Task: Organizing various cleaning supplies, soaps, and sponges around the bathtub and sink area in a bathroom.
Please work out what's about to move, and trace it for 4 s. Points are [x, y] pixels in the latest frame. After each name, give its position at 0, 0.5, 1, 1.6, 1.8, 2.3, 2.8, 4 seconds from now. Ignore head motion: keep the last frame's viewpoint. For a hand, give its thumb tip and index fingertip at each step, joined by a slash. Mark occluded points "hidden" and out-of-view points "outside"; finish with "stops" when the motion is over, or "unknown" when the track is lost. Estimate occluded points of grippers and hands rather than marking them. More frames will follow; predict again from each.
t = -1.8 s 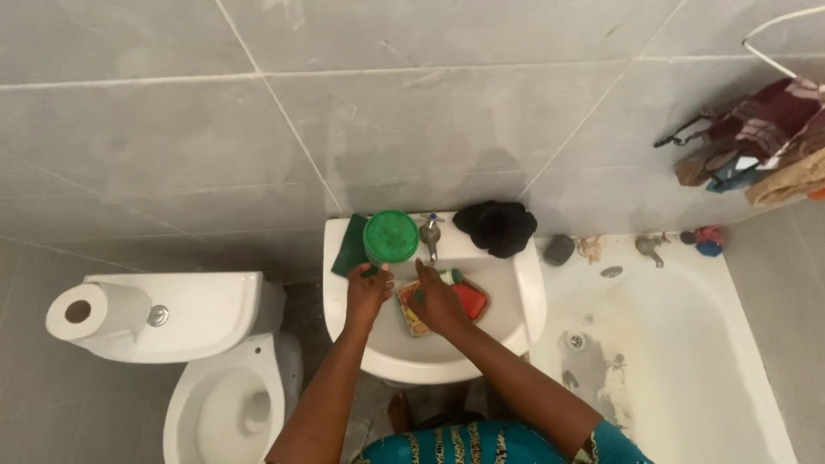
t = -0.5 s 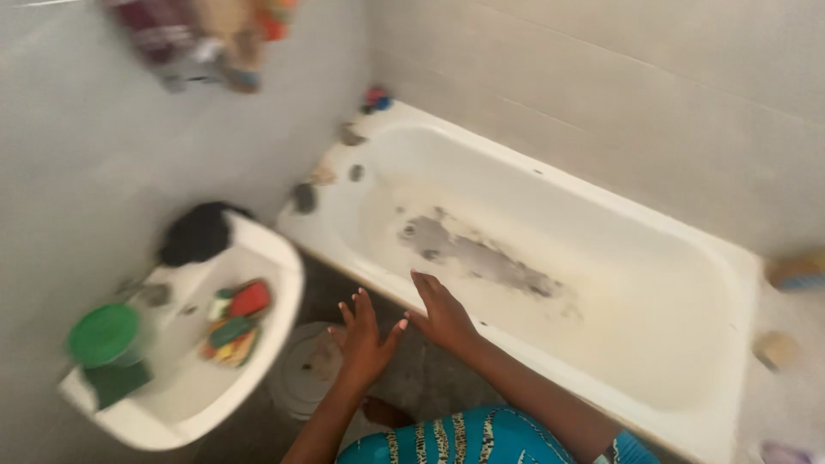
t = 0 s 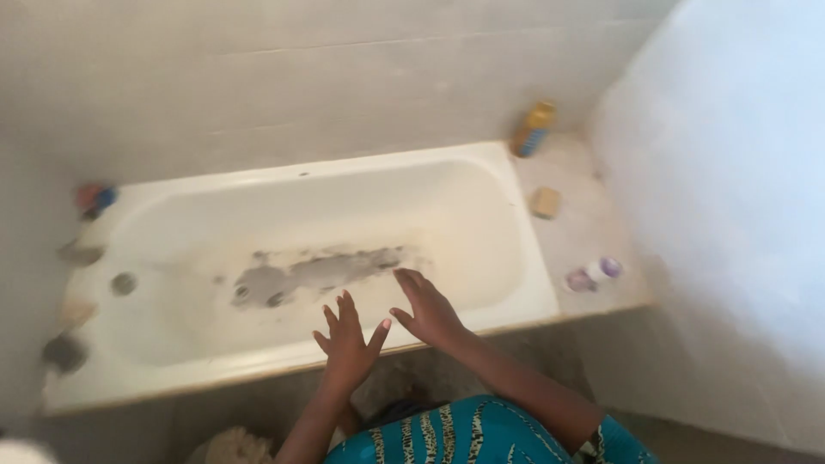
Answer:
white scouring powder canister with purple lid: [592, 275] [592, 275] [592, 275] [544, 280] [544, 255] [513, 206] [498, 200] [331, 425]
yellow liquid soap bottle with blue label: [532, 129] [532, 129] [532, 129] [532, 129] [532, 129] [532, 129] [538, 151] [362, 349]
left hand: [389, 324]/[343, 294] [464, 278]/[437, 236] [512, 274]/[491, 232] [543, 277]/[532, 229] [539, 275]/[527, 223] [529, 213]/[520, 190] [517, 205]/[500, 180] [366, 431]/[312, 424]
right hand: [393, 312]/[396, 270] [479, 267]/[499, 234] [553, 271]/[578, 249] [550, 281]/[554, 266] [551, 255]/[553, 235] [536, 155]/[555, 129] [527, 159]/[539, 137] [367, 345]/[363, 319]

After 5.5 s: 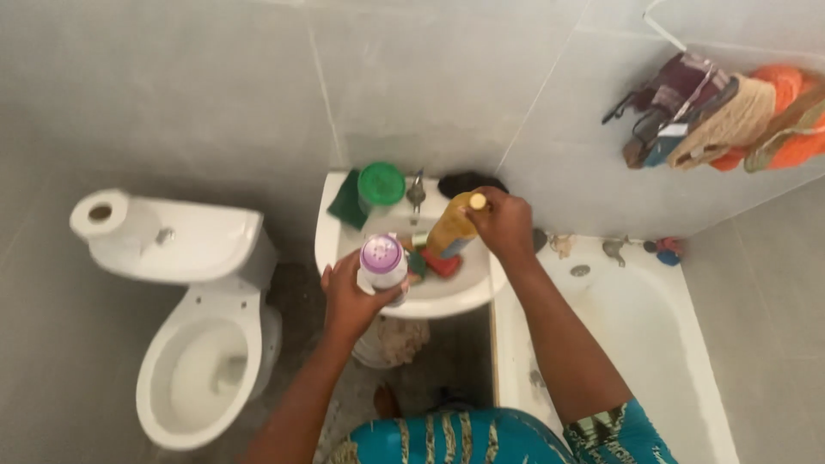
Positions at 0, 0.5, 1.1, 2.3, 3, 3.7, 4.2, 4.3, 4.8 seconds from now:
white scouring powder canister with purple lid: [383, 266] [394, 220] [406, 210] [601, 238] [601, 220] [600, 206] stops
yellow liquid soap bottle with blue label: [454, 226] [442, 168] [439, 162] [440, 141] stops
left hand: [406, 290]/[378, 253] [415, 240]/[386, 216] [427, 232]/[398, 208] [580, 245]/[577, 208] [570, 210]/[570, 205] [540, 200]/[536, 203] [526, 194]/[523, 195] [524, 196]/[520, 196] [508, 202]/[503, 207]
right hand: [463, 209]/[476, 192] [440, 150]/[449, 136] [428, 160]/[461, 112] [577, 250]/[591, 246] [589, 217]/[604, 215] [537, 234]/[548, 230] [518, 224]/[517, 215] [509, 223]/[509, 213] [504, 231]/[503, 223]

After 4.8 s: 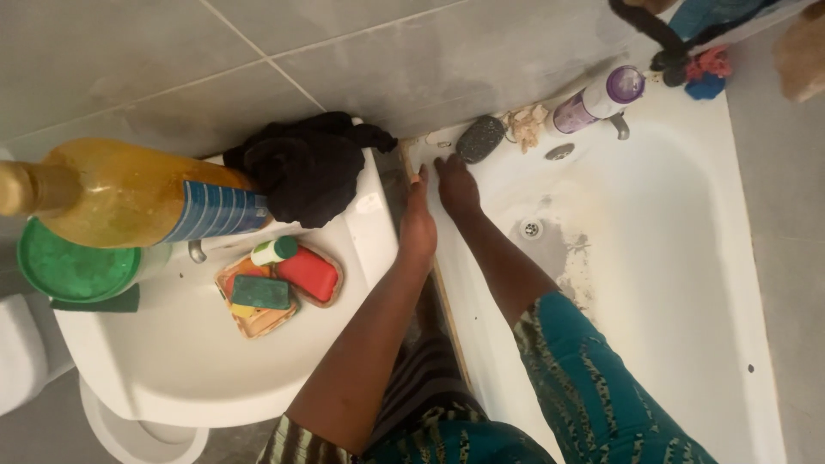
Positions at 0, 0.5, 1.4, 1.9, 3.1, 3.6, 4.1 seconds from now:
white soap scraps: [442, 146] [427, 210] [442, 209] [345, 279] [65, 253] [51, 258] [51, 258]
left hand: [414, 179]/[416, 169] [415, 198]/[428, 188] [420, 197]/[443, 187] [294, 301]/[317, 277] outside [225, 408]/[229, 302] [455, 216]/[468, 171]
right hand: [443, 174]/[438, 160] [462, 167]/[457, 149] [428, 161]/[426, 155] [437, 211]/[439, 191] [53, 290]/[17, 260] [265, 308]/[251, 285] [470, 186]/[487, 164]

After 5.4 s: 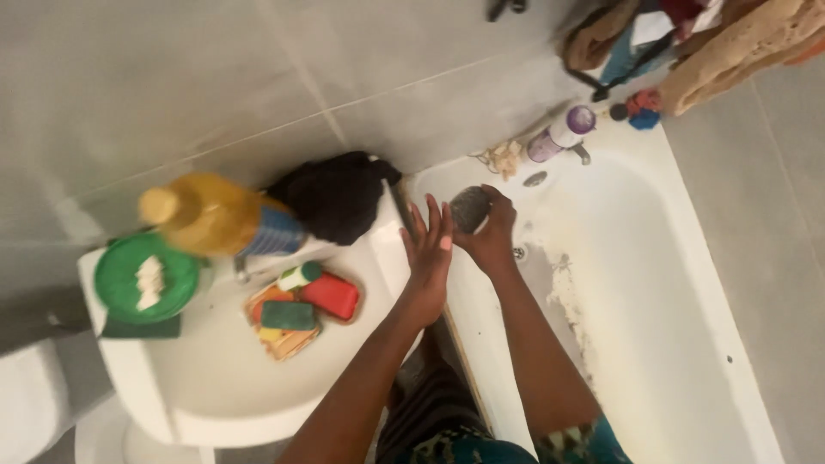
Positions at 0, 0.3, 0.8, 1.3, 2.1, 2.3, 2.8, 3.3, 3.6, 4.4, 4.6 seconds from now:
dark gray oval pumice stone: [469, 209] [414, 274] [244, 371] [232, 358] [217, 341] stops
bunch of pink and blue scrubbers with black plug: [639, 110] [639, 110] [639, 110] [639, 110] [639, 110] [639, 110] [639, 110] [643, 115] [636, 115] [636, 255] [590, 291]
left hand: [448, 240]/[444, 203] [369, 350]/[367, 289] [210, 415]/[213, 362] [233, 401]/[228, 356] [510, 341]/[507, 289] [588, 312]/[575, 265] [643, 214]/[631, 183] [658, 175]/[644, 153] [654, 181]/[640, 161] [587, 270]/[576, 239] [525, 311]/[530, 281]
right hand: [446, 230]/[486, 188] [396, 304]/[436, 234] [247, 399]/[238, 333] [244, 372]/[231, 340] [515, 305]/[525, 285] [590, 285]/[607, 267] [644, 189]/[671, 173] [631, 127]/[649, 103] [617, 125]/[637, 109] [617, 259]/[650, 243] [571, 300]/[596, 278]

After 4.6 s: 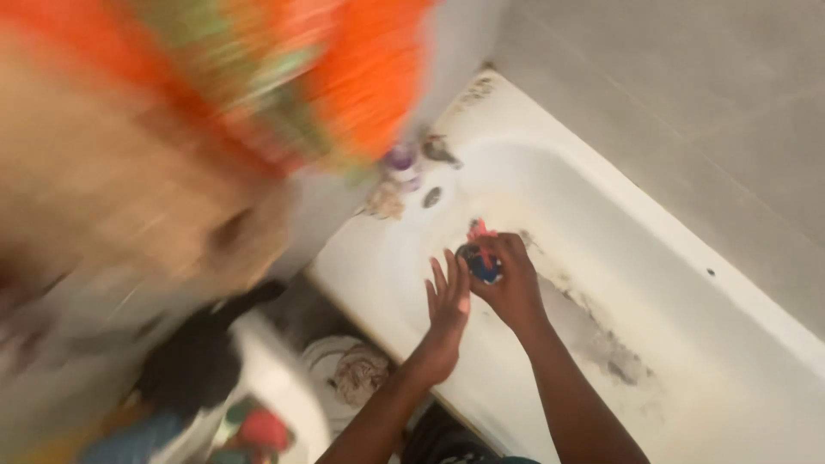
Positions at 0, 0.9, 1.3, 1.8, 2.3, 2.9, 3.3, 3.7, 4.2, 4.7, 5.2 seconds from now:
bunch of pink and blue scrubbers with black plug: [481, 255] outside [228, 456] [231, 436] stops
beige soap scraps: [387, 200] [387, 200] [387, 200] [387, 200] hidden hidden hidden hidden hidden [396, 186] [388, 189]
left hand: [467, 289]/[460, 259] outside outside [336, 323]/[335, 269] [366, 211]/[363, 184] [374, 214]/[367, 197] [392, 200]/[384, 186] [391, 179]/[385, 173] [382, 159]/[385, 161] [382, 174]/[391, 167] [374, 175]/[382, 171]
right hand: [465, 272]/[476, 242] outside outside/[229, 449] [403, 245]/[405, 229] [419, 173]/[424, 176] [358, 160]/[361, 140] [436, 157]/[438, 143] [414, 140]/[416, 128] [408, 129]/[409, 122] [415, 152]/[409, 140] [397, 143]/[392, 138]

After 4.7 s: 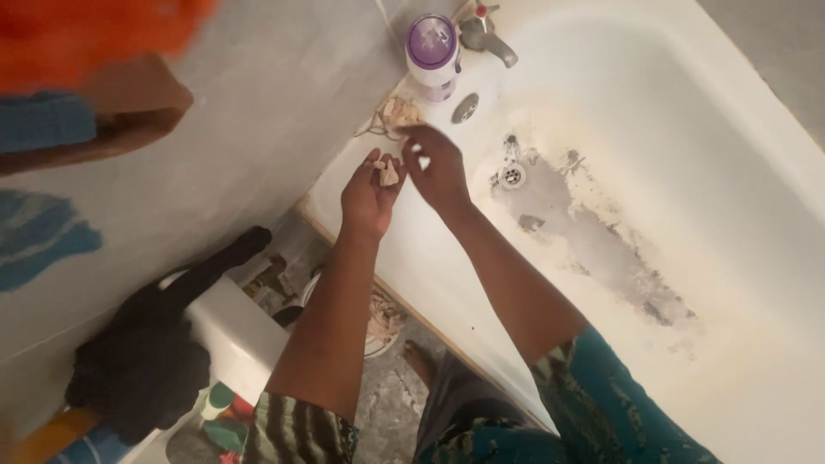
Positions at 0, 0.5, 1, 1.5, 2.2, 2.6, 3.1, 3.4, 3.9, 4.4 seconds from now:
white scouring powder canister with purple lid: [433, 55] [433, 55] [433, 55] [433, 55] [433, 55] [433, 55] [433, 55] [433, 55] [433, 55] [395, 31]
beige soap scraps: [387, 173] [377, 177] [377, 184] [370, 273] outside outside outside stops
left hand: [367, 164]/[378, 153] [357, 165]/[367, 158] [354, 173]/[366, 162] [339, 277]/[357, 253] outside outside outside outside [277, 385]/[267, 311] [336, 243]/[312, 174]
right hand: [404, 149]/[396, 132] [384, 120]/[378, 113] [383, 141]/[377, 129] [374, 294]/[371, 282] outside outside outside outside [360, 230]/[359, 209] [374, 64]/[407, 9]

